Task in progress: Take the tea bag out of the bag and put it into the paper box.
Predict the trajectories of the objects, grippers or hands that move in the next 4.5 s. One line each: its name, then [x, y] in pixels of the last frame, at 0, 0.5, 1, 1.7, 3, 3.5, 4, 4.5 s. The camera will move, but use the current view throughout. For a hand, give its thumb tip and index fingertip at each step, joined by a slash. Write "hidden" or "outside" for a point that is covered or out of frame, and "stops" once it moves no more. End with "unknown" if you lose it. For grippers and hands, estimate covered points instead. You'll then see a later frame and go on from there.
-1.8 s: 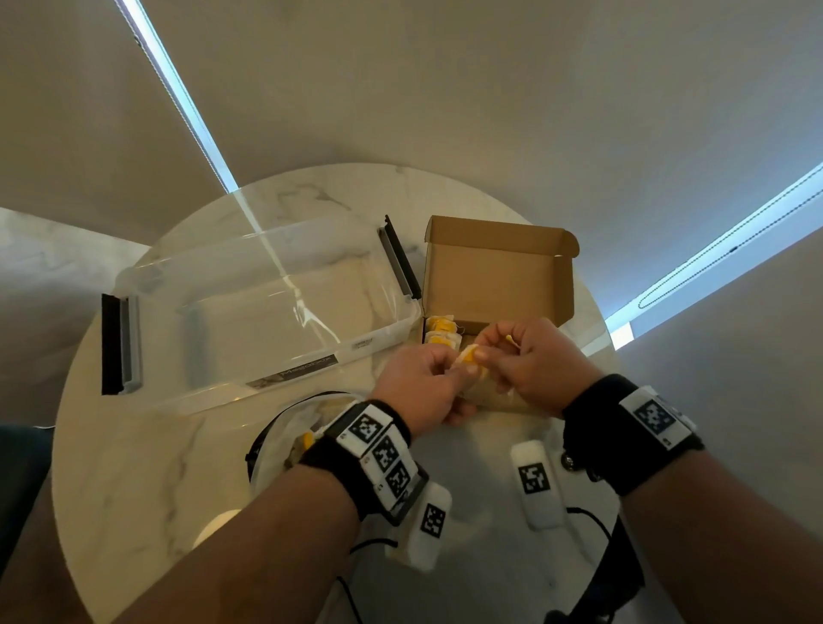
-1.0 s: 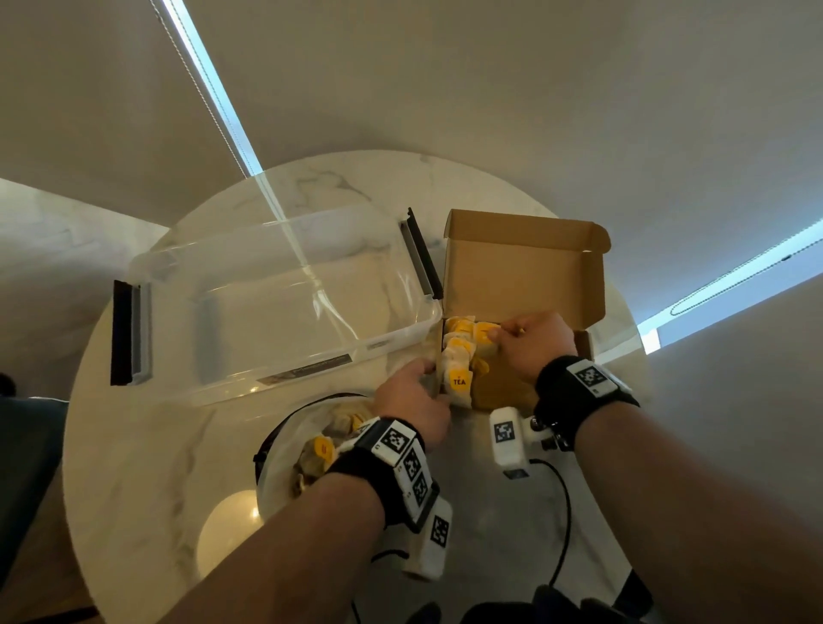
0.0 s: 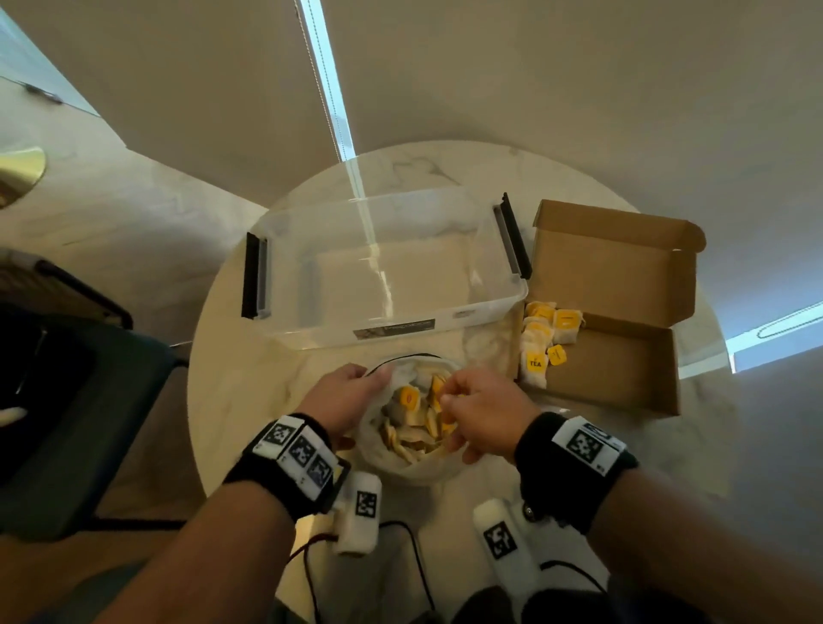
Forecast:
clear plastic bag of tea bags: [411, 422] [397, 418] [407, 430] [415, 428] [418, 412] [381, 377] stops
bunch of tea bags: hidden hidden [429, 398] [439, 413] [475, 387] [489, 372] [518, 368] [518, 384]
left hand: [392, 363]/[381, 380] [380, 360]/[396, 387] [389, 437]/[407, 400] [390, 440]/[411, 397] [379, 406]/[375, 370] [493, 316]/[537, 341] [552, 381]/[550, 350] [550, 397]/[552, 372]
right hand: [450, 397]/[437, 408] [407, 454]/[415, 404] [400, 444]/[419, 402] [413, 385]/[421, 392] [465, 393]/[453, 380] [488, 364]/[474, 357] [522, 408]/[494, 367] [554, 348]/[557, 356]

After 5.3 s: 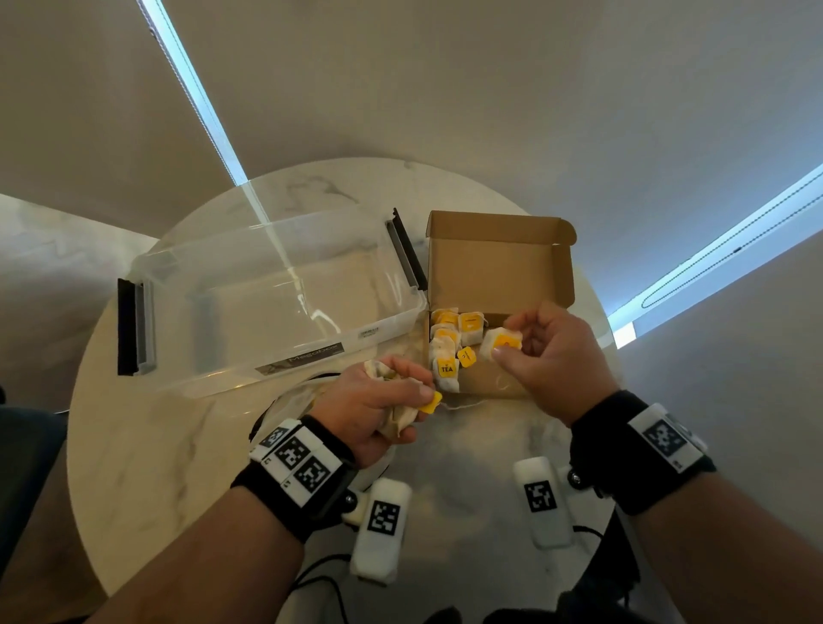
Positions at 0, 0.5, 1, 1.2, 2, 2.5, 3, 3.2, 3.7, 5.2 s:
bunch of tea bags: [396, 399] [388, 411] [393, 401] [399, 395] [410, 410] [414, 400] [436, 413] [425, 412] [420, 389] [417, 393]
yellow-tagged tea bag: [500, 344] [475, 348] [469, 338] [472, 323] stops
yellow-tagged tea bag: hidden hidden hidden hidden hidden [438, 367] [470, 389] [494, 357] [473, 344] [477, 329]
left hand: [436, 400]/[427, 380] [424, 407]/[417, 391] [418, 383]/[415, 373] [419, 374]/[420, 360] [421, 381]/[433, 375] [428, 343]/[436, 365] [471, 413]/[468, 410] [451, 401]/[453, 397] [421, 357]/[443, 352] [454, 395]/[439, 369]
right hand: [494, 349]/[505, 335] [481, 339]/[476, 331] [475, 314]/[499, 321] [436, 349]/[451, 363] [420, 386]/[437, 392] [449, 367]/[456, 364] [468, 392]/[468, 393] [494, 349]/[499, 353] [472, 324]/[492, 333] [471, 395]/[480, 385]

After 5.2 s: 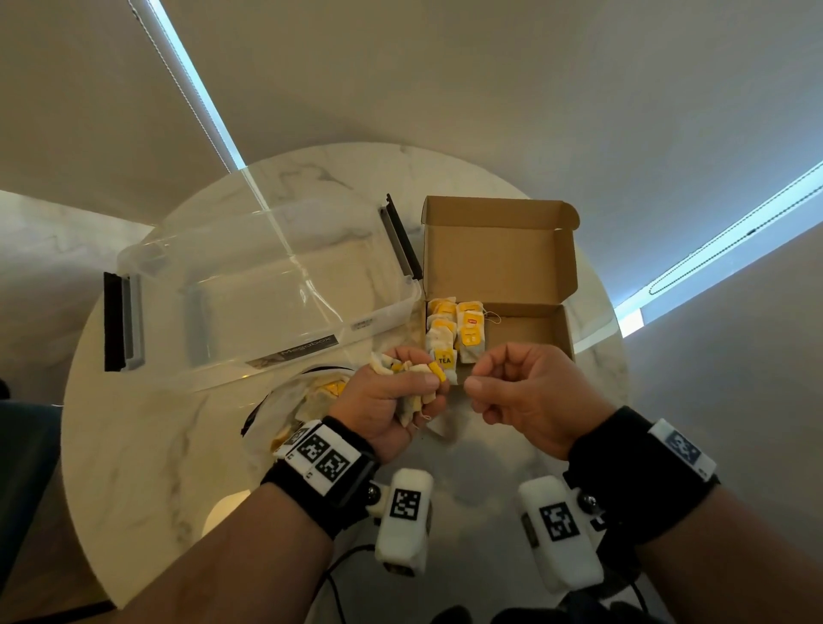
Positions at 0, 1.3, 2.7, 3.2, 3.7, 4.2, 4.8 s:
bunch of tea bags: [409, 387] [394, 387] [413, 376] [410, 382] [423, 379] [428, 373] [409, 376]
yellow-tagged tea bag: hidden [443, 410] [466, 343] [466, 330] stops
white tea bag: hidden hidden hidden [442, 372] [451, 356] [473, 376] [462, 356]
left hand: [448, 390]/[432, 363] [433, 406]/[430, 398] [438, 377]/[439, 372] [428, 368]/[449, 344] [458, 356]/[458, 353] [462, 383]/[462, 388] [427, 362]/[430, 362]
right hand: [466, 389]/[475, 379] [446, 396]/[443, 400] [474, 334]/[487, 323] [441, 366]/[446, 364] [455, 387]/[452, 378] [471, 391]/[469, 382] [469, 357]/[489, 350]

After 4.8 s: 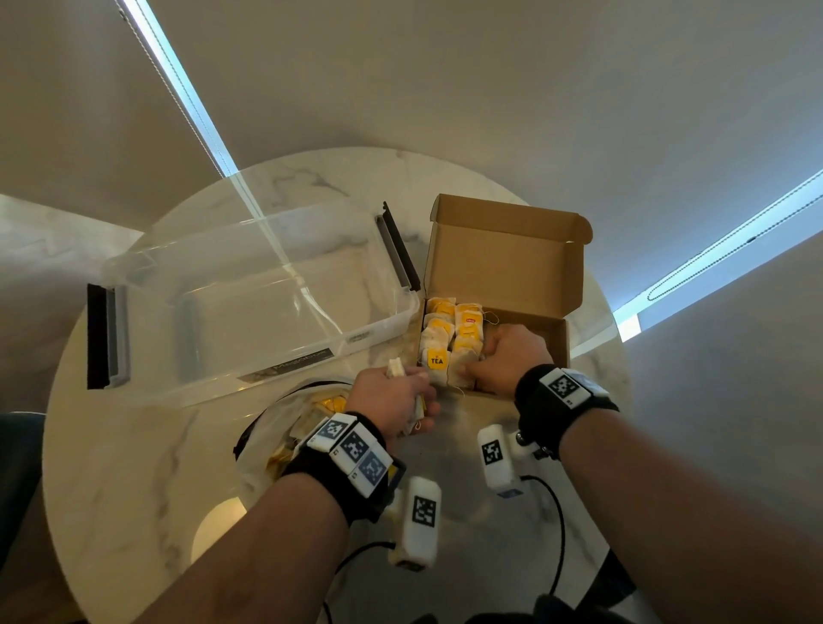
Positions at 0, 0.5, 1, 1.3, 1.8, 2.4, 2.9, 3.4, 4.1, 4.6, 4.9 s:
bunch of tea bags: [406, 391] [414, 393] [419, 401] [415, 383] [417, 390] [407, 400] [411, 401] [416, 403] [425, 401] [438, 401] [434, 371]
yellow-tagged tea bag: hidden [429, 387] [449, 388] [456, 385] [454, 378] [491, 363] [461, 374] [467, 369] stops
yellow-tagged tea bag: hidden hidden hidden hidden hidden hidden hidden hidden [453, 358] [467, 411] [472, 393]
green-tagged tea bag: hidden [406, 395] [415, 405] hidden hidden hidden hidden [414, 413] hidden hidden hidden
left hand: [425, 377]/[428, 377] [416, 361]/[453, 353] [427, 378]/[455, 361] [461, 387]/[452, 376] [456, 376]/[461, 367] [416, 369]/[435, 372] [419, 372]/[435, 376] [420, 363]/[460, 375] [451, 352]/[461, 374] [458, 410]/[450, 414] [471, 377]/[459, 381]
right hand: [468, 370]/[489, 363] [442, 378]/[451, 378] [468, 363]/[467, 375] [467, 358]/[476, 365] [471, 357]/[462, 360] [492, 355]/[497, 357] [460, 372]/[472, 375] [468, 339]/[487, 339] [455, 344]/[462, 349] [453, 418]/[443, 390] [463, 392]/[469, 395]

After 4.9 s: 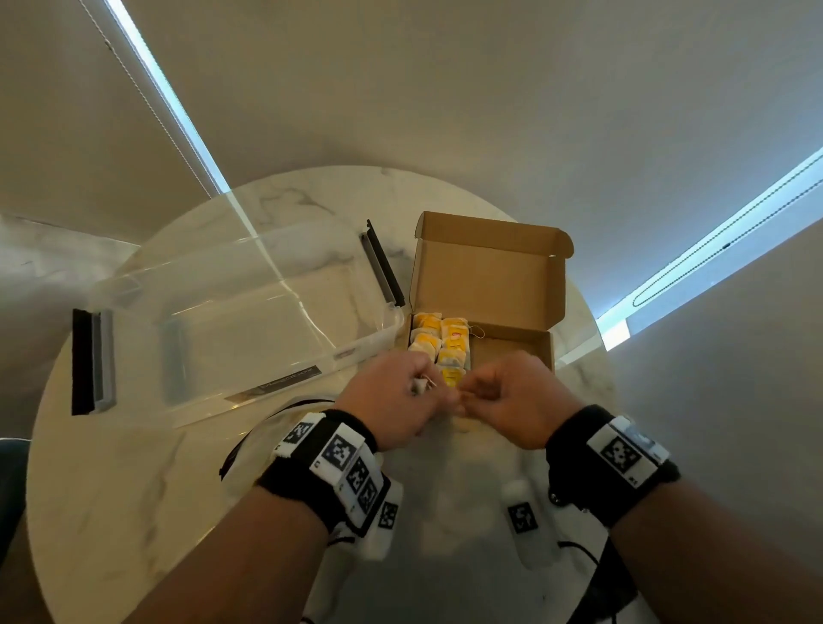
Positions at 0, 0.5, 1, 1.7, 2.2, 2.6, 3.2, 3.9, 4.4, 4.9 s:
bunch of tea bags: [419, 385] [409, 397] [399, 408] hidden hidden hidden hidden hidden hidden hidden
yellow-tagged tea bag: [457, 405] [478, 340] [481, 336] [481, 336] [481, 336] [481, 336] [481, 336] [481, 336] hidden hidden
green-tagged tea bag: hidden hidden [396, 414] [426, 402] [437, 392] [403, 367] [403, 367] [487, 354] [484, 346] [481, 338]
yellow-tagged tea bag: hidden hidden hidden hidden [471, 398] [478, 376] [489, 360] [583, 436] [581, 437] [567, 362]
left hand: [455, 390]/[443, 394] [412, 388]/[423, 391] [392, 347]/[431, 382] [421, 348]/[452, 372] [446, 396]/[441, 380] [406, 360]/[409, 358] [408, 364]/[410, 356] [485, 346]/[482, 346] [516, 347]/[509, 345] [521, 436]/[534, 419]
right hand: [448, 405]/[454, 408] [485, 337]/[491, 337] [497, 336]/[506, 347] [449, 371]/[456, 374] [459, 385]/[455, 391] [479, 355]/[483, 376] [495, 341]/[504, 365] [591, 411]/[592, 425] [596, 411]/[595, 425] [597, 342]/[585, 349]

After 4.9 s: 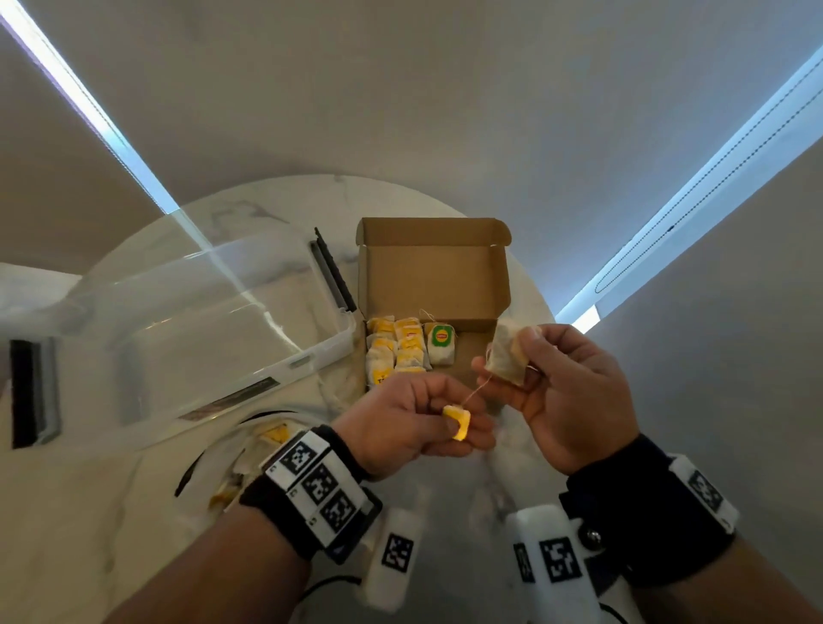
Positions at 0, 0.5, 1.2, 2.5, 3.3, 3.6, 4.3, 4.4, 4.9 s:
clear plastic bag of tea bags: [234, 463] [234, 463] [234, 463] [234, 463] [246, 518] [252, 509] [251, 496] stops
yellow-tagged tea bag: [508, 352] [436, 386] [448, 410] [441, 345] stops
bunch of tea bags: hidden hidden hidden hidden hidden hidden [249, 492] [253, 490] [274, 446]
left hand: [464, 428]/[478, 411] [427, 361]/[415, 353] [447, 410]/[417, 380] [265, 411]/[248, 423] [220, 474]/[219, 445] [202, 455]/[222, 455] [201, 438]/[228, 449] [209, 436]/[232, 448] [183, 437]/[169, 438]
right hand: [529, 330]/[518, 338] [441, 367]/[435, 362] [437, 395]/[422, 395] [363, 392]/[379, 391] [262, 471]/[268, 460] [253, 459]/[268, 446] [226, 523]/[249, 468] [238, 504]/[254, 474] [275, 480]/[267, 455]

